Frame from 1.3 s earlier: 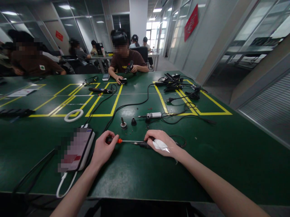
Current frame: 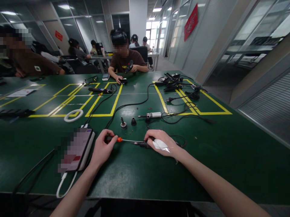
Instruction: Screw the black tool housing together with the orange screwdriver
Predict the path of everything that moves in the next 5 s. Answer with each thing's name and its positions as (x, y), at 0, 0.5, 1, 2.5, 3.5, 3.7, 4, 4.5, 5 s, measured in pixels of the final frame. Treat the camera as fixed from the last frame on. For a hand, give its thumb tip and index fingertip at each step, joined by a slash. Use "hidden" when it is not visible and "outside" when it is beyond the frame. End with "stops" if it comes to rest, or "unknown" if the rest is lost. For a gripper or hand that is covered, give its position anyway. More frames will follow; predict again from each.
orange-handled screwdriver: (121, 140) (121, 141) (122, 141) (123, 143) (138, 144) (141, 140) (143, 140) (147, 141) (148, 142)
black tool housing: (152, 140) (152, 140) (152, 139) (151, 139) (162, 143) (164, 140) (166, 141) stops
left hand: (117, 136)/(113, 138) (119, 134)/(114, 142) (117, 137)/(114, 140) (127, 145)/(119, 150) (132, 145)/(131, 147) (137, 140)/(136, 143) (140, 140)/(139, 141) (144, 141)/(142, 141) (145, 141)/(143, 141)
right hand: (148, 140)/(146, 143) (148, 140)/(146, 143) (148, 140)/(146, 143) (148, 140)/(145, 143) (159, 144)/(158, 146) (160, 142)/(159, 144) (161, 142)/(160, 145) stops

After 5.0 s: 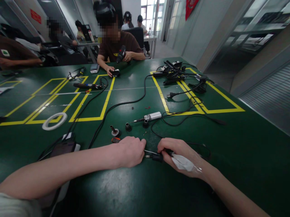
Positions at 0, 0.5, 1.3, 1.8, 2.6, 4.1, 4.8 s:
orange-handled screwdriver: (146, 151) (141, 155) (134, 154) (123, 153) (123, 155) stops
black tool housing: (168, 152) (165, 152) (159, 150) (159, 151) (159, 152) (160, 152) (161, 151)
left hand: (143, 152)/(140, 150) (137, 157)/(138, 158) (130, 155)/(135, 158) (117, 157)/(120, 153) (119, 153)/(116, 153) (120, 154)/(122, 156) (122, 160)/(122, 158)
right hand: (163, 154)/(161, 157) (161, 153)/(159, 157) (155, 152)/(152, 155) (154, 153)/(152, 156) (155, 152)/(153, 156) stops

